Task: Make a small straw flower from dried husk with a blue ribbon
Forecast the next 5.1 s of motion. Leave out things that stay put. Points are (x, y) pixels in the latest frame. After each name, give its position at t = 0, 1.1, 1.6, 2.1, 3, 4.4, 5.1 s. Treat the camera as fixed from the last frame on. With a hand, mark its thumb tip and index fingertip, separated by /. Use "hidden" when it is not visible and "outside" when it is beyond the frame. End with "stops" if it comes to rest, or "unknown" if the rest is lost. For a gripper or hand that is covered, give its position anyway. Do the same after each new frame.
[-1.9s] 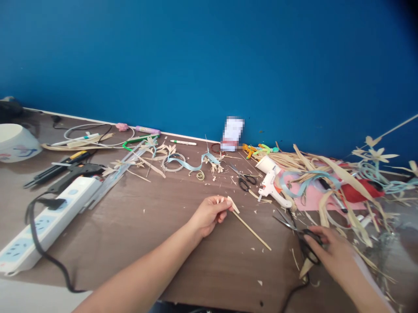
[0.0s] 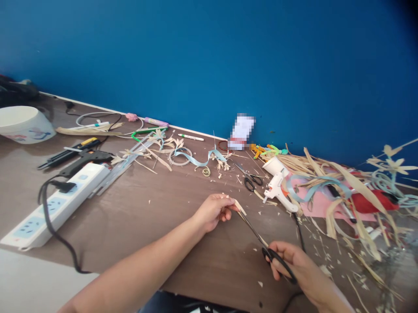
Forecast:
large black-handled scissors: (266, 250) (267, 245) (266, 244) (269, 246) (269, 244) (272, 245) (275, 243)
right hand: (265, 256)/(270, 263) (264, 251)/(273, 256) (263, 250)/(271, 255) (267, 252)/(275, 256) (266, 250)/(275, 254) (267, 255)/(278, 254) (271, 254)/(280, 254)

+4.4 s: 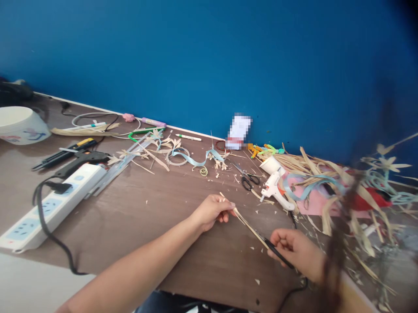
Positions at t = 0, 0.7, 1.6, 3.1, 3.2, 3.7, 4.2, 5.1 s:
large black-handled scissors: (268, 243) (270, 241) (263, 240) (262, 239) (262, 238) (261, 239) (261, 238) (320, 254)
small husk petal: (236, 210) (237, 208) (236, 206) (236, 205) (236, 205) (236, 206) (237, 207) (232, 202)
left hand: (236, 205)/(235, 212) (235, 199)/(234, 208) (234, 197)/(234, 207) (234, 197)/(234, 204) (234, 197)/(234, 205) (234, 197)/(234, 207) (235, 199)/(235, 208) (233, 195)/(229, 195)
right hand: (264, 252)/(275, 252) (267, 252)/(276, 251) (258, 252)/(268, 251) (257, 246)/(265, 249) (258, 245)/(265, 249) (257, 244)/(265, 249) (258, 244)/(265, 248) (325, 266)/(339, 273)

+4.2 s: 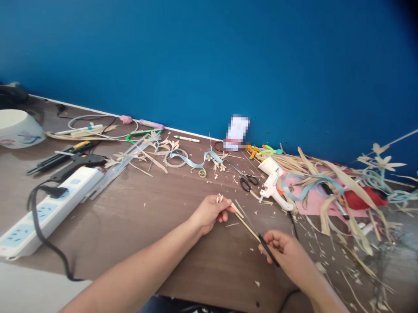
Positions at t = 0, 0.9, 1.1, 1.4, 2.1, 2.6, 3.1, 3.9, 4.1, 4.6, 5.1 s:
large black-handled scissors: (261, 239) (319, 254) (323, 260) stops
long straight straw stick: (247, 227) (253, 228) (255, 230) (254, 229) (253, 229) (247, 223) (241, 214) (232, 200) stops
small husk petal: (236, 209) (231, 203) (231, 199) (229, 199) (225, 199) (228, 195) (234, 194) (242, 204) (242, 211) hidden hidden
left hand: (234, 200)/(234, 209) (232, 196)/(228, 197) (236, 201)/(232, 194) (232, 202)/(233, 192) (225, 181)/(235, 192) (228, 182)/(235, 186) (235, 180)/(242, 189) (244, 193)/(252, 199) (247, 201)/(252, 205) (252, 198)/(257, 204) (248, 200)/(251, 200)
right hand: (258, 246)/(265, 249) (325, 266)/(339, 273) (315, 228)/(318, 233) (260, 194)/(256, 192) (236, 193)/(235, 196) (242, 194)/(236, 193) (236, 202)/(236, 199) (242, 207)/(240, 208) (245, 202)/(242, 208) (245, 206)/(242, 210) (240, 205)/(236, 206)

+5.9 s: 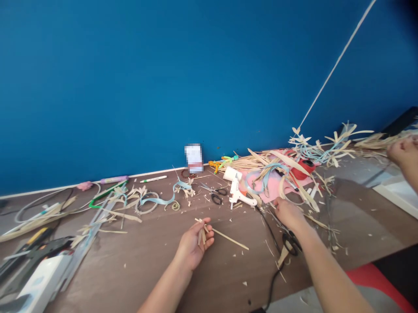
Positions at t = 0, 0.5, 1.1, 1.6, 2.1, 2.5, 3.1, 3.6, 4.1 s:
long straight straw stick: (223, 235) (223, 236) (216, 233) (201, 217) (206, 232) (225, 217) (215, 223) (209, 221) (205, 227)
small husk petal: (202, 237) (211, 224) (196, 223) (198, 224) (196, 228) (192, 225) (195, 230) hidden hidden
pointed husk petal: hidden (239, 217) (208, 225) (210, 221) (205, 223) (200, 224) (203, 227) (202, 229) (195, 234)
left hand: (204, 222)/(208, 219) (219, 223)/(219, 221) (204, 223)/(202, 227) (204, 223)/(201, 229) (204, 228)/(203, 233) (196, 227)/(193, 235) (199, 227)/(199, 233) (204, 229)/(204, 235) (208, 233)/(206, 243)
right hand: (279, 209)/(274, 205) (240, 217)/(240, 216) (223, 232)/(224, 232) (207, 224)/(209, 230) (206, 225)/(208, 236) (222, 213)/(223, 222) (204, 227)/(210, 233) (210, 226)/(214, 238) (206, 227)/(210, 247)

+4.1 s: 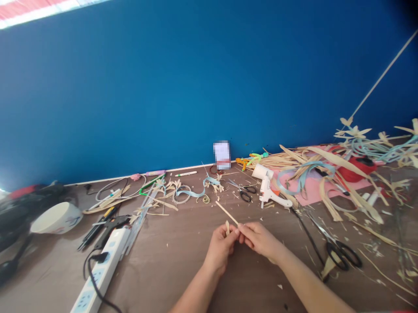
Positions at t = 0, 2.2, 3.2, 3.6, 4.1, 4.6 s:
long straight straw stick: (236, 222) (280, 224) (270, 224) (264, 222) (283, 232) (283, 232)
short thin husk strip: hidden hidden (248, 175) (233, 186) (252, 208) (250, 214)
right hand: (238, 223)/(242, 242) (266, 227)/(265, 228) (270, 232)/(266, 234) (269, 220)/(265, 223) (256, 208)/(251, 206) (248, 214)/(256, 221)

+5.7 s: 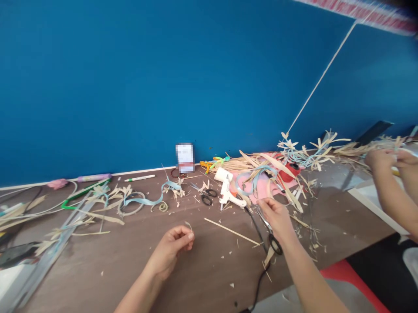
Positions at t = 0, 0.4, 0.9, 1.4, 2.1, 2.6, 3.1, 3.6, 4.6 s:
short thin husk strip: (189, 226) (209, 227) (203, 233) (210, 237) (202, 232) (196, 245) (197, 244) (197, 244) (199, 241)
left hand: (197, 234)/(193, 239) (210, 239)/(210, 246) (199, 243)/(200, 247) (206, 248)/(208, 252) (196, 244)/(201, 241) (194, 236)/(196, 236) (202, 244)/(204, 248) (200, 243)/(199, 247) (198, 242)/(196, 245)
right hand: (255, 201)/(256, 206) (207, 227)/(202, 233) (209, 220)/(216, 225) (213, 232)/(209, 229) (205, 224)/(210, 229) (200, 246)/(198, 252) (202, 239)/(199, 243) (199, 241)/(198, 245) (200, 241)/(201, 246)

